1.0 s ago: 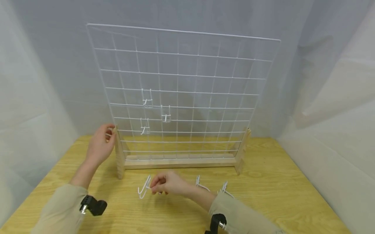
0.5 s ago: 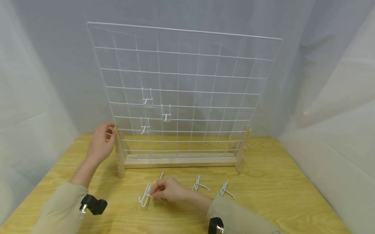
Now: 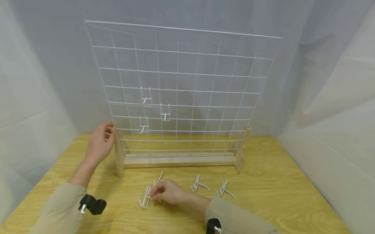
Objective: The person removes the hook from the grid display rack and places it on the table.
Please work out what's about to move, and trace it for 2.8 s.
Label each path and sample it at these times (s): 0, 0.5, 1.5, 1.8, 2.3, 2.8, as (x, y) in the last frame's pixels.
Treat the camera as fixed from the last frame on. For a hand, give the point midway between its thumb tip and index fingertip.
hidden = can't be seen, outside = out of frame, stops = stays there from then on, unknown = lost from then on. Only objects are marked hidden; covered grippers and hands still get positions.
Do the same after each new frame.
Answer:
right hand: (149, 196) (149, 197) (154, 191) (156, 176) (161, 155) (164, 143)

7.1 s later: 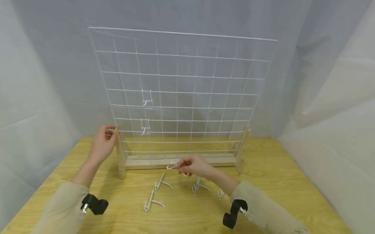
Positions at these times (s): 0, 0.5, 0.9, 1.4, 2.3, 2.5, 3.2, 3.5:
white metal hook: (175, 165) (175, 181) (174, 194) (175, 199) stops
right hand: (173, 168) (175, 183) (176, 194) (176, 197) (174, 199) (174, 199) (174, 180) (172, 169)

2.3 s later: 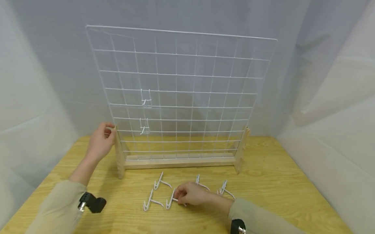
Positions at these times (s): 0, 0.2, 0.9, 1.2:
right hand: (173, 199) (173, 198) (174, 179) (171, 168)

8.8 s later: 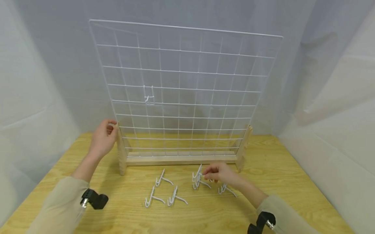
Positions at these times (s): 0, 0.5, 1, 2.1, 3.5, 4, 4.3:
white metal hook: (198, 174) (201, 181) (200, 193) (198, 197) stops
right hand: (199, 174) (201, 181) (200, 192) (198, 195) (198, 191) (194, 173) (190, 165)

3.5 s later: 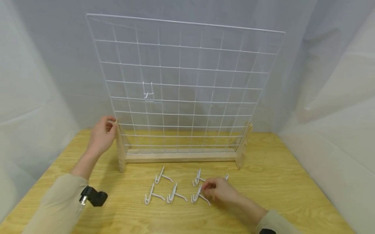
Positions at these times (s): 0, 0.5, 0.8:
right hand: (198, 189) (194, 171) (190, 162)

